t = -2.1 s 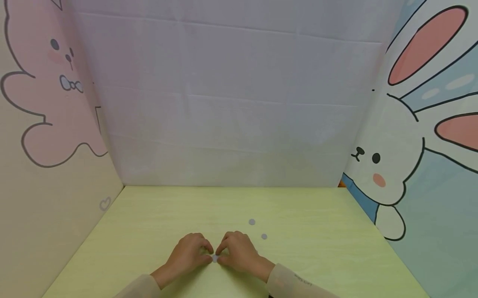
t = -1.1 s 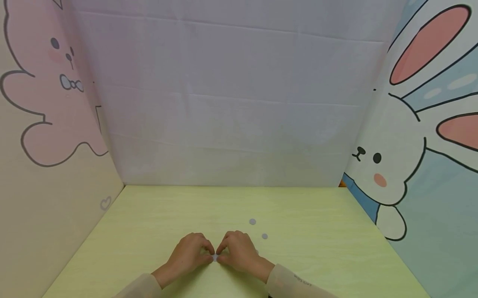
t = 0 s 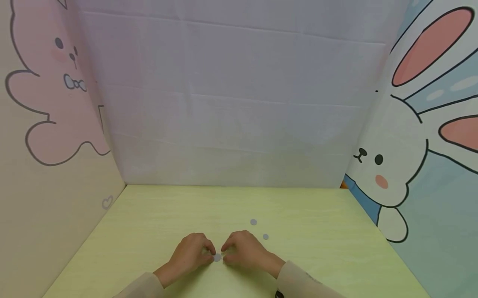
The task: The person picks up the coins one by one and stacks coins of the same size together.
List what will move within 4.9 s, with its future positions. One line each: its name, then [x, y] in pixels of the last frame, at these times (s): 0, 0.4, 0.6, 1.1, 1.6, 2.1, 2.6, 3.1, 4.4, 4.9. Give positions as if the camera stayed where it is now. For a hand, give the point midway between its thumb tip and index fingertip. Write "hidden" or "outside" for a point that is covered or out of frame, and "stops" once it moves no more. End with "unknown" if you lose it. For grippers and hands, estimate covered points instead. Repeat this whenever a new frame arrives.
right hand: [222, 255] [244, 229] [251, 221] [254, 221] [253, 223] stops

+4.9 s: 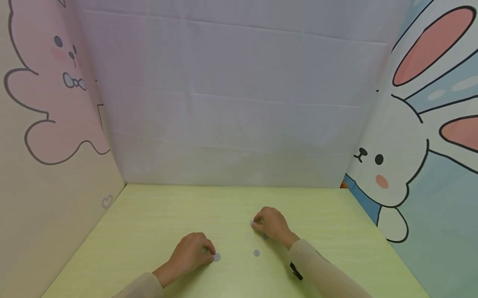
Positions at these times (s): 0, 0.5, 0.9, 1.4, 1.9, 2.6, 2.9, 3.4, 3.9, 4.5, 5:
medium silver coin: [252, 223] [251, 226] [247, 230] [243, 236] [236, 243] [225, 251] [222, 252] [219, 255] stops
right hand: [252, 225] [251, 227] [247, 230] [242, 237] [235, 244] [225, 251] [223, 253] [220, 256] stops

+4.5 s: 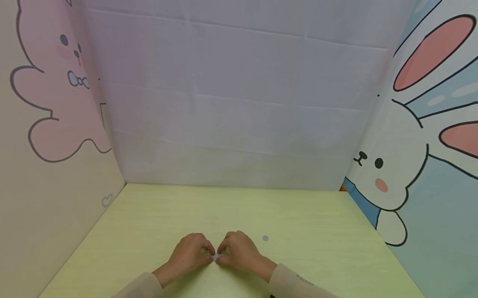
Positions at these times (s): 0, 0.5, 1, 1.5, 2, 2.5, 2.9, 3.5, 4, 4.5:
right hand: [216, 258] [219, 258] [218, 257] [217, 258] [217, 258] [216, 258] [216, 258] [217, 258] [224, 254] [243, 239]

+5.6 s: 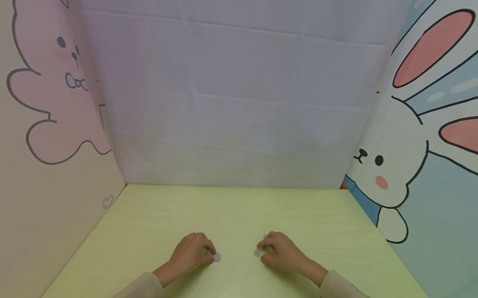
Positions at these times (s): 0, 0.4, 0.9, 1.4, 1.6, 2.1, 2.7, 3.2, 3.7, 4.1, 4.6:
small silver coin: [257, 253] [257, 253] [256, 253] [253, 255] [252, 255] [249, 255] [245, 256] stops
right hand: [258, 253] [257, 255] [254, 255] [251, 255] [249, 256] [247, 255] [243, 257] stops

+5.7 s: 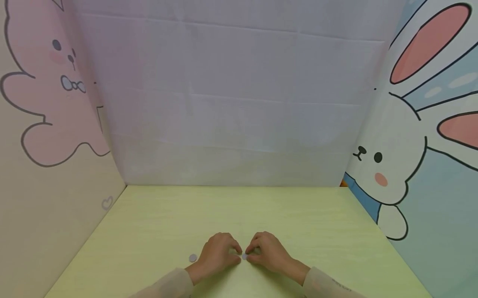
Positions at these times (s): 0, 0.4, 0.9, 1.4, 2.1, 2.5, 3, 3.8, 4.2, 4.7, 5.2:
small silver coin: hidden hidden hidden hidden [266, 237] [266, 237] [266, 237] [266, 235] [265, 236] [257, 245] [252, 251]
right hand: [244, 258] [244, 258] [245, 257] [249, 254] [265, 238] [266, 238] [265, 237] [264, 236] [263, 237] [256, 246] [251, 251]

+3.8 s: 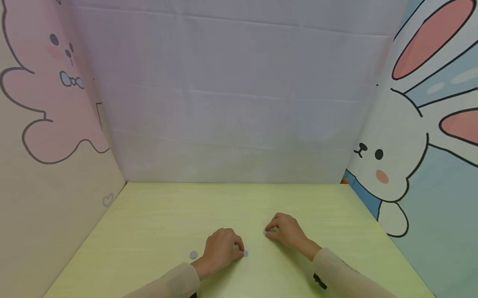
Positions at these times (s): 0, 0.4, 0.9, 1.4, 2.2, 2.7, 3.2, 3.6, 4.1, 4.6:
small silver coin: [266, 233] [265, 233] [257, 243] [252, 249] [246, 253] stops
right hand: [264, 233] [263, 234] [256, 243] [251, 249] [246, 253] stops

